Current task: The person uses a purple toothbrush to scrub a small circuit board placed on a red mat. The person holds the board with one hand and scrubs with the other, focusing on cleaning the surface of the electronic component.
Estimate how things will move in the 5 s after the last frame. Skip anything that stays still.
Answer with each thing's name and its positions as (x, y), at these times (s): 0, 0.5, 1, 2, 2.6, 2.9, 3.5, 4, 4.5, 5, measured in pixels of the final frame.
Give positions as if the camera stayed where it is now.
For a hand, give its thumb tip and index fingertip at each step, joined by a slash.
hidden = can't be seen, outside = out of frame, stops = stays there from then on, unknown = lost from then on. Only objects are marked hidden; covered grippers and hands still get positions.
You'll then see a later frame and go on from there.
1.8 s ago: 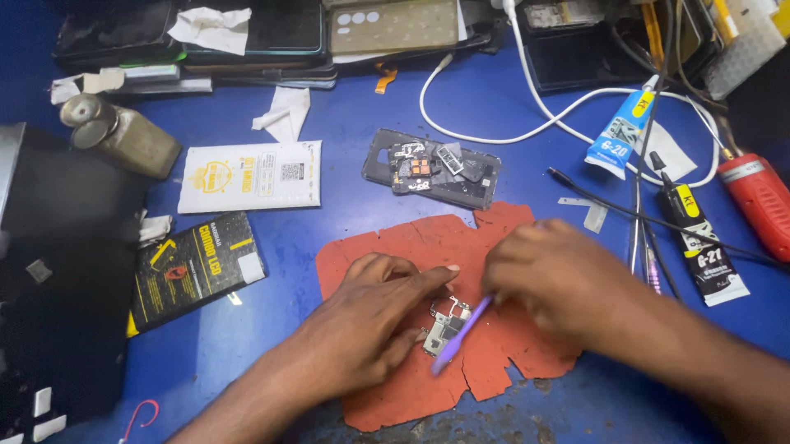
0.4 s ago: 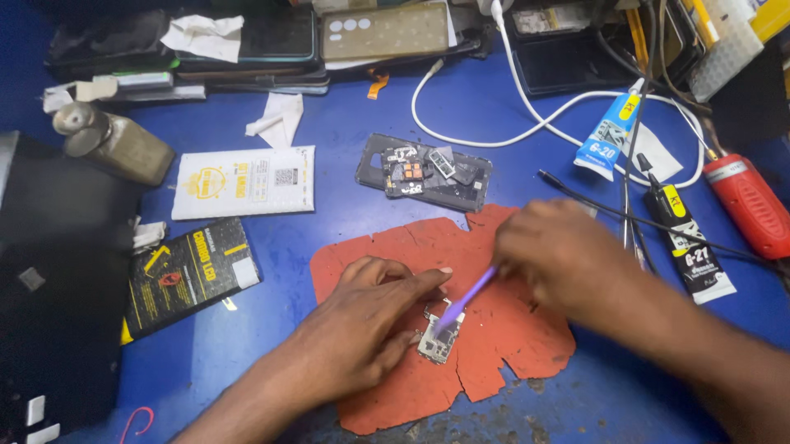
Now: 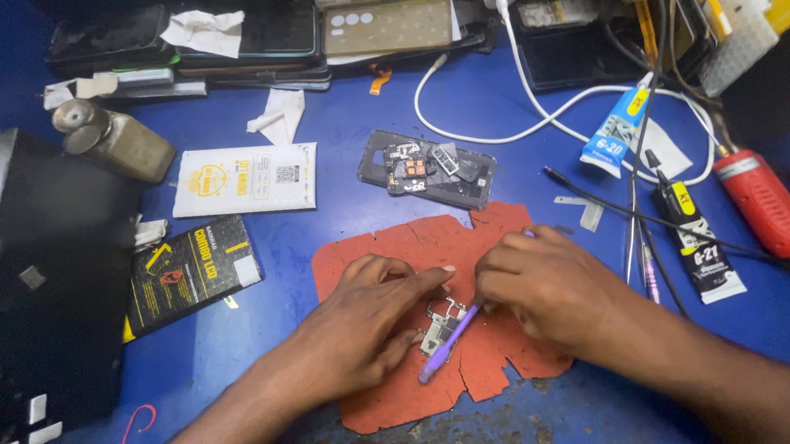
purple toothbrush: (463, 326) (480, 287) (471, 309) (479, 282) (476, 282) (477, 279) (478, 288) (464, 323) (483, 290) (470, 306)
right hand: (515, 290)/(497, 290) (531, 269)/(512, 264) (521, 289)/(502, 284) (522, 269)/(505, 265) (519, 280)/(503, 269) (525, 265)/(507, 262) (529, 271)/(508, 270) (525, 287)/(505, 286) (534, 266)/(513, 265) (530, 292)/(505, 284)

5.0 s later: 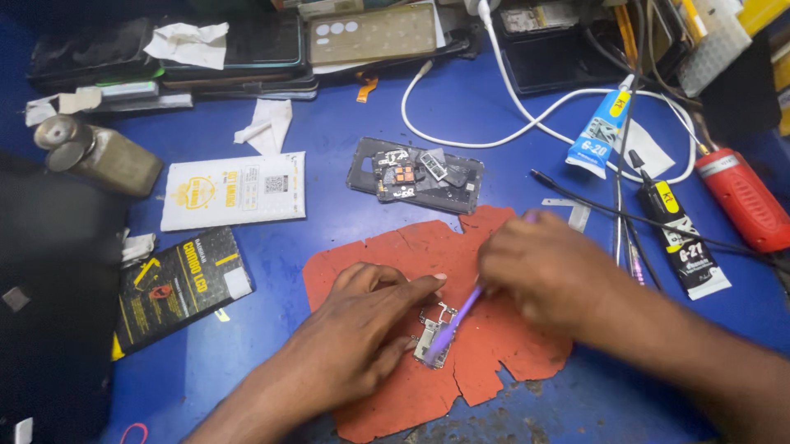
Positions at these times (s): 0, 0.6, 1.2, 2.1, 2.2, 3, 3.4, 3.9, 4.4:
purple toothbrush: (464, 311) (461, 325) (454, 328) (458, 326) (470, 305) (462, 322) (459, 322) (463, 305) (468, 305)

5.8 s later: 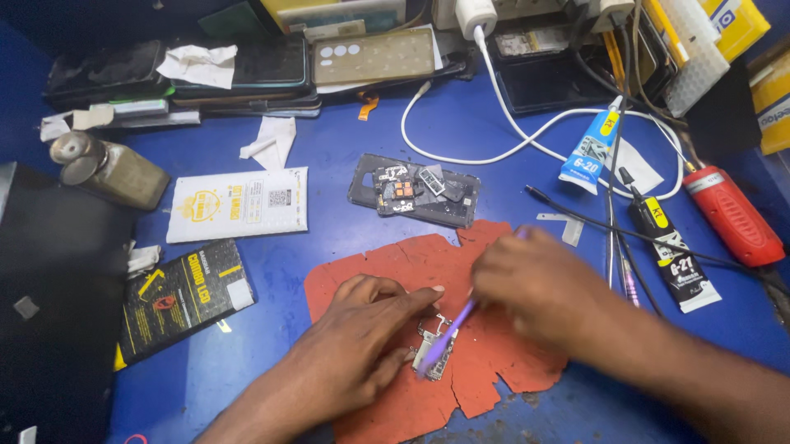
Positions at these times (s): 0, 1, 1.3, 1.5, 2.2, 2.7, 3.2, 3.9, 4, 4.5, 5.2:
purple toothbrush: (457, 323) (451, 341) (451, 340) (466, 303) (452, 343) (469, 298) (459, 325) (469, 303) (463, 315) (468, 315) (474, 296)
right hand: (518, 304)/(491, 300) (510, 304)/(484, 304) (508, 304)/(486, 302) (513, 294)/(493, 286) (512, 309)/(487, 305) (512, 283)/(491, 282) (517, 304)/(493, 297) (516, 293)/(490, 285) (513, 304)/(484, 291) (514, 305)/(483, 292) (516, 277)/(493, 276)

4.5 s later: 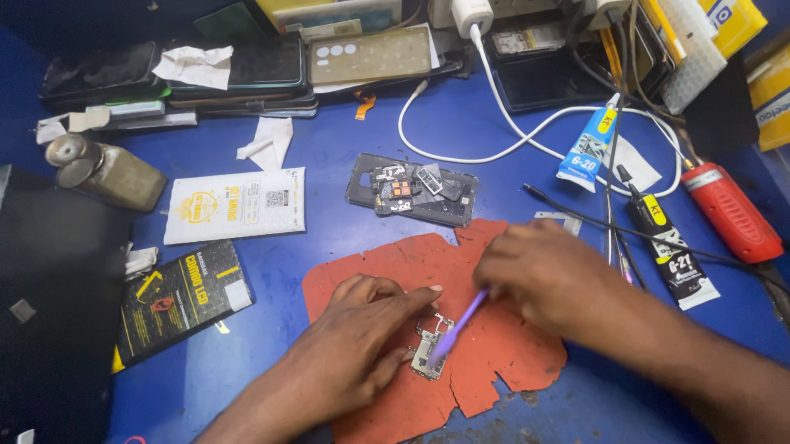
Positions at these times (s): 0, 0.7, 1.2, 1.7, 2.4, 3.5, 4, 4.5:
purple toothbrush: (467, 316) (472, 297) (456, 332) (452, 331) (446, 340) (458, 304) (459, 316) (447, 344)
left hand: (397, 357)/(431, 293) (397, 355)/(432, 293) (396, 355)/(431, 293) (398, 359)/(430, 292) (395, 358)/(428, 293) (382, 344)/(429, 292) stops
right hand: (513, 306)/(482, 293) (514, 278)/(492, 277) (512, 308)/(484, 300) (507, 314)/(476, 306) (500, 314)/(472, 306) (509, 304)/(482, 290) (514, 314)/(478, 302) (500, 315)/(475, 307)

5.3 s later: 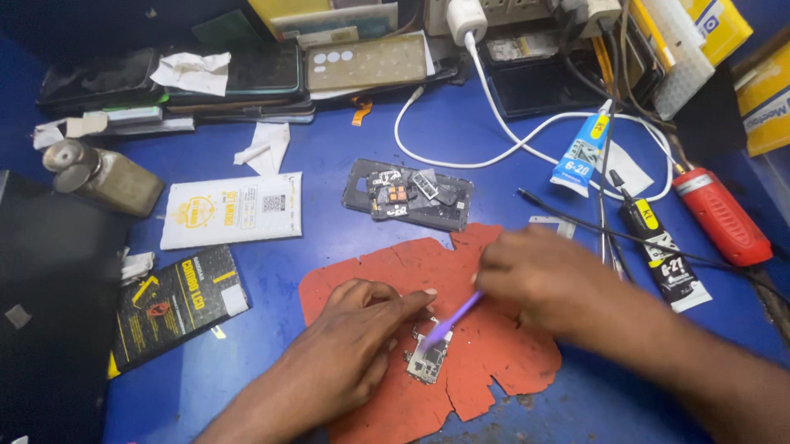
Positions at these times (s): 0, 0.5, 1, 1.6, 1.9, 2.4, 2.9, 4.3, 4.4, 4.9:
purple toothbrush: (460, 312) (457, 320) (442, 344) (439, 344) (436, 342) (454, 306) (452, 315) (440, 343) (454, 317) (441, 342)
right hand: (510, 319)/(492, 302) (509, 313)/(484, 300) (492, 315)/(466, 305) (492, 318)/(468, 306) (496, 316)/(476, 311) (495, 304)/(473, 295) (505, 313)/(475, 302) (494, 315)/(482, 310) (504, 318)/(483, 306) (494, 315)/(472, 308)

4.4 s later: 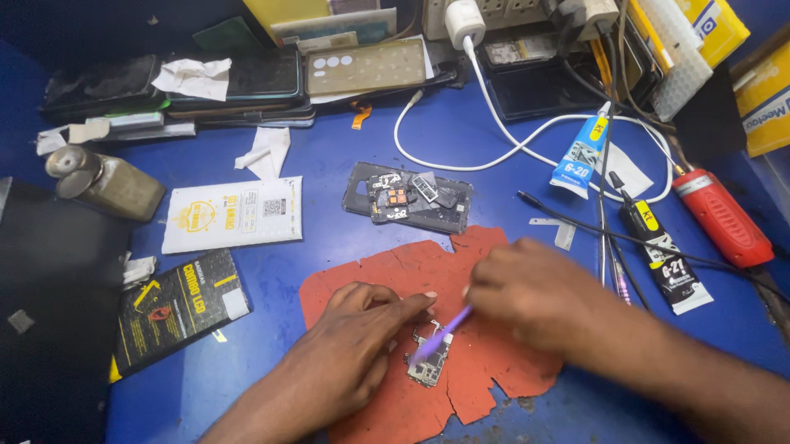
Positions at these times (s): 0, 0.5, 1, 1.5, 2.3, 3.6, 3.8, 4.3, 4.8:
purple toothbrush: (454, 322) (442, 347) (457, 310) (452, 326) (441, 347) (449, 328) (438, 351) (455, 317) (452, 326)
right hand: (504, 322)/(483, 311) (494, 320)/(472, 313) (508, 323)/(478, 303) (503, 321)/(481, 310) (492, 322)/(469, 312) (500, 327)/(477, 314) (490, 329)/(467, 319) (492, 316)/(475, 305) (502, 325)/(478, 314)

